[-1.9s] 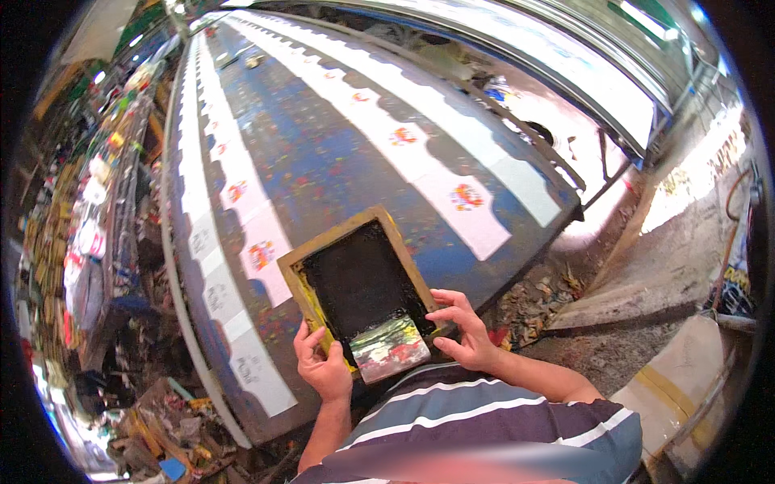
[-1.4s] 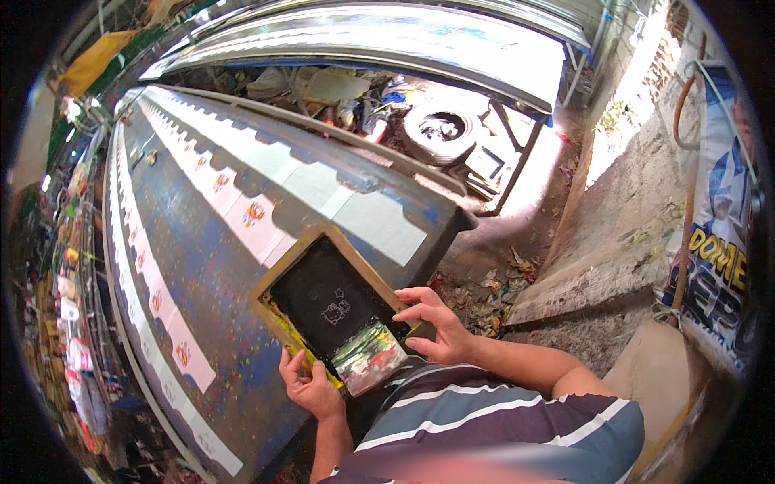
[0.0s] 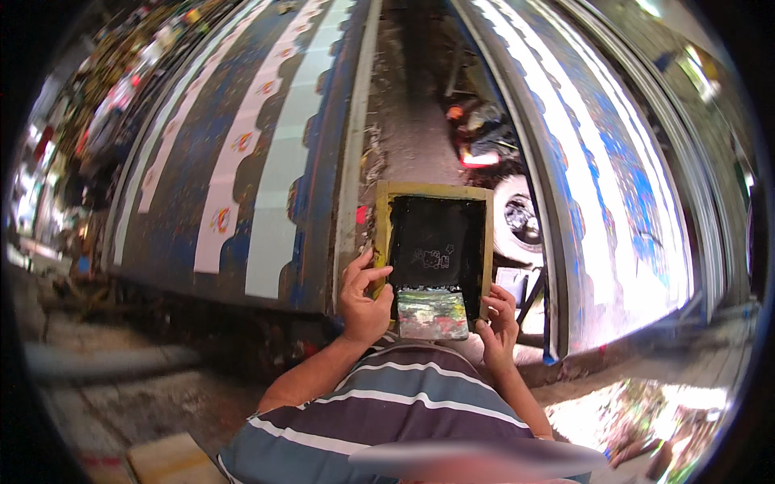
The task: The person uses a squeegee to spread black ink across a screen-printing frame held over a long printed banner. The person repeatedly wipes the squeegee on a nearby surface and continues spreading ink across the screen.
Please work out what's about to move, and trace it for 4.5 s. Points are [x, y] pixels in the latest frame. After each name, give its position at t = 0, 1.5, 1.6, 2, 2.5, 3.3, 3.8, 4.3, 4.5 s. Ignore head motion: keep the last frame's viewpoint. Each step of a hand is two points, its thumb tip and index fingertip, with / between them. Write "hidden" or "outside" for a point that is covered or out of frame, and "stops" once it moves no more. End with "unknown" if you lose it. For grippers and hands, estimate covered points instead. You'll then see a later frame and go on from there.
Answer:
wooden screen-printing frame: [434, 254] [247, 240] [266, 247] [282, 249] [287, 246] [285, 255] [288, 257] [291, 251] [293, 251]
paint-stained squeegee: [432, 313] [294, 243] [313, 250] [327, 250] [327, 244] [320, 252] [306, 246] [249, 240] [255, 240]
left hand: [385, 287]/[386, 270] [265, 289]/[248, 283] [285, 293]/[270, 287] [303, 292]/[288, 287] [304, 282]/[290, 278] [291, 297]/[274, 301] [291, 298]/[268, 305] [293, 292]/[268, 298] [296, 292]/[271, 298]
right hand: [475, 322]/[480, 299] [302, 200]/[281, 194] [319, 211]/[299, 206] [332, 212]/[312, 209] [330, 205]/[313, 203] [343, 237]/[321, 244] [312, 225]/[302, 236] [258, 222]/[245, 235] [262, 223]/[248, 240]

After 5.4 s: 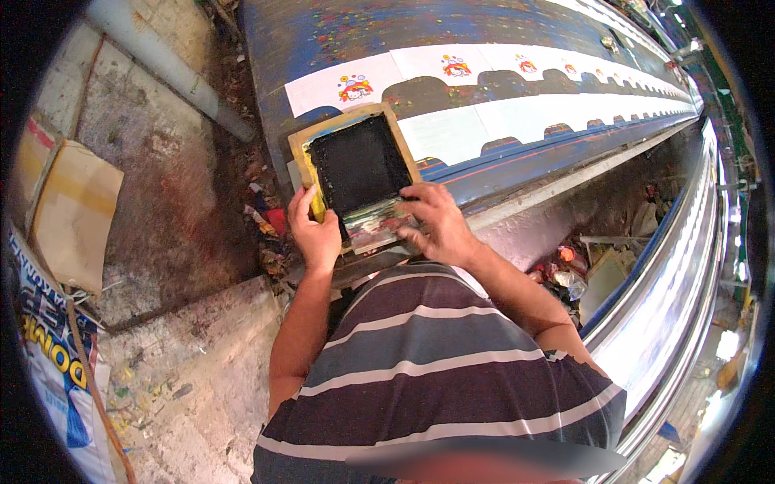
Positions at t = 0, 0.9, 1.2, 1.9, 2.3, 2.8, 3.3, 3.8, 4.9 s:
wooden screen-printing frame: [360, 173] [453, 145] [454, 146] [454, 149] [455, 150] [453, 147] [469, 135] [529, 126] [519, 130]
paint-stained squeegee: [377, 225] [472, 193] [474, 192] [465, 159] [444, 109] [470, 190] [486, 187] [544, 168] [540, 165]
left hand: [326, 210]/[313, 186] [415, 181]/[415, 162] [417, 179]/[416, 162] [422, 179]/[415, 163] [420, 180]/[418, 163] [426, 174]/[419, 152] [432, 173]/[437, 151] [497, 156]/[503, 141] [497, 157]/[496, 141]
right hand: [406, 232]/[398, 207] [508, 199]/[504, 180] [508, 199]/[505, 178] [490, 153]/[471, 146] [469, 108]/[448, 99] [491, 201]/[476, 186] [520, 181]/[517, 166] [569, 168]/[568, 154] [557, 168]/[545, 159]

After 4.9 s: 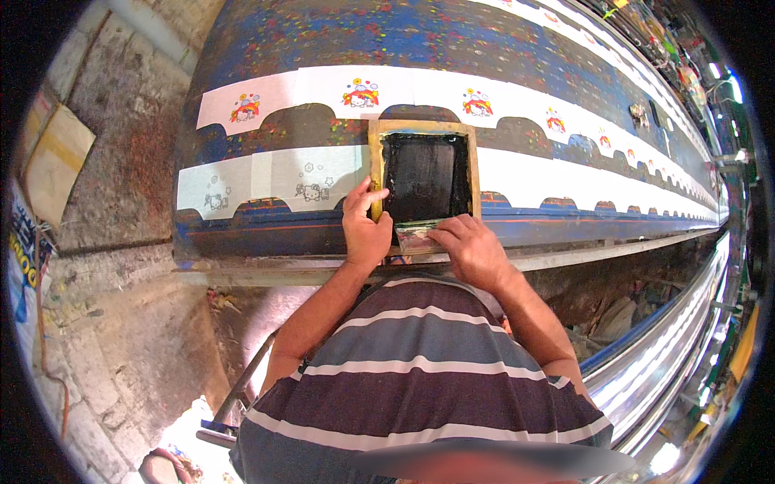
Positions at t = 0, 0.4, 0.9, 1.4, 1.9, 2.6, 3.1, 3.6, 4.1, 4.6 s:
wooden screen-printing frame: [424, 185] [422, 190] [421, 189] [422, 186] [429, 181] [519, 189] [513, 189] stops
paint-stained squeegee: [425, 238] [427, 159] [424, 178] [422, 243] [432, 242] [521, 236] [523, 235] [530, 199] [523, 178] [520, 239]
left hand: [382, 211]/[384, 193] [371, 213]/[378, 195] [371, 212]/[377, 195] [380, 210]/[381, 186] [378, 210]/[384, 188] [477, 208]/[486, 193] [476, 206]/[482, 192] [476, 201]/[464, 173] [474, 202]/[463, 173] [475, 201]/[473, 173]
right hand: [449, 248]/[434, 232] [454, 167]/[437, 154] [448, 185]/[431, 174] [438, 264]/[428, 243] [472, 253]/[476, 232] [547, 250]/[550, 233] [530, 259]/[534, 239] [549, 203]/[537, 193] [541, 186]/[526, 172] [530, 255]/[524, 238]

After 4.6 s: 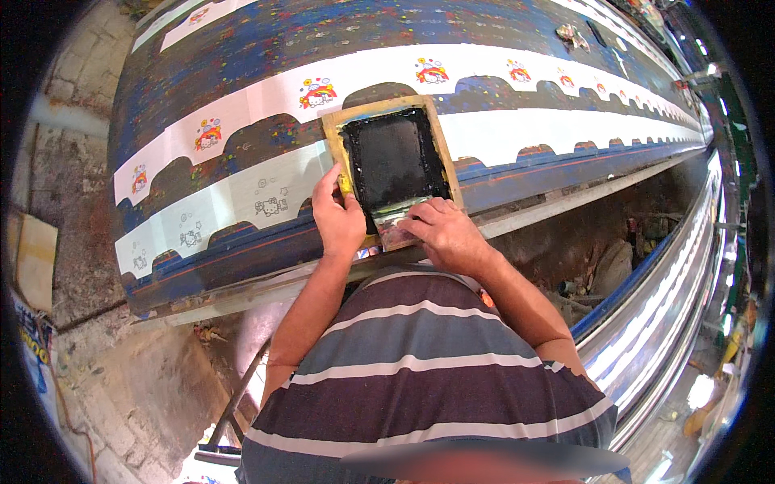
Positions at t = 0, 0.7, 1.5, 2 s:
wooden screen-printing frame: [391, 169] [445, 153] [482, 149] [480, 150]
paint-stained squeegee: [403, 226] [459, 213] [505, 194] [501, 160]
left hand: [351, 195]/[337, 167] [404, 194]/[409, 169] [449, 177]/[451, 158] [441, 170]/[418, 144]
right hand: [424, 241]/[407, 223] [493, 214]/[493, 195] [520, 212]/[521, 193] [520, 159]/[508, 153]

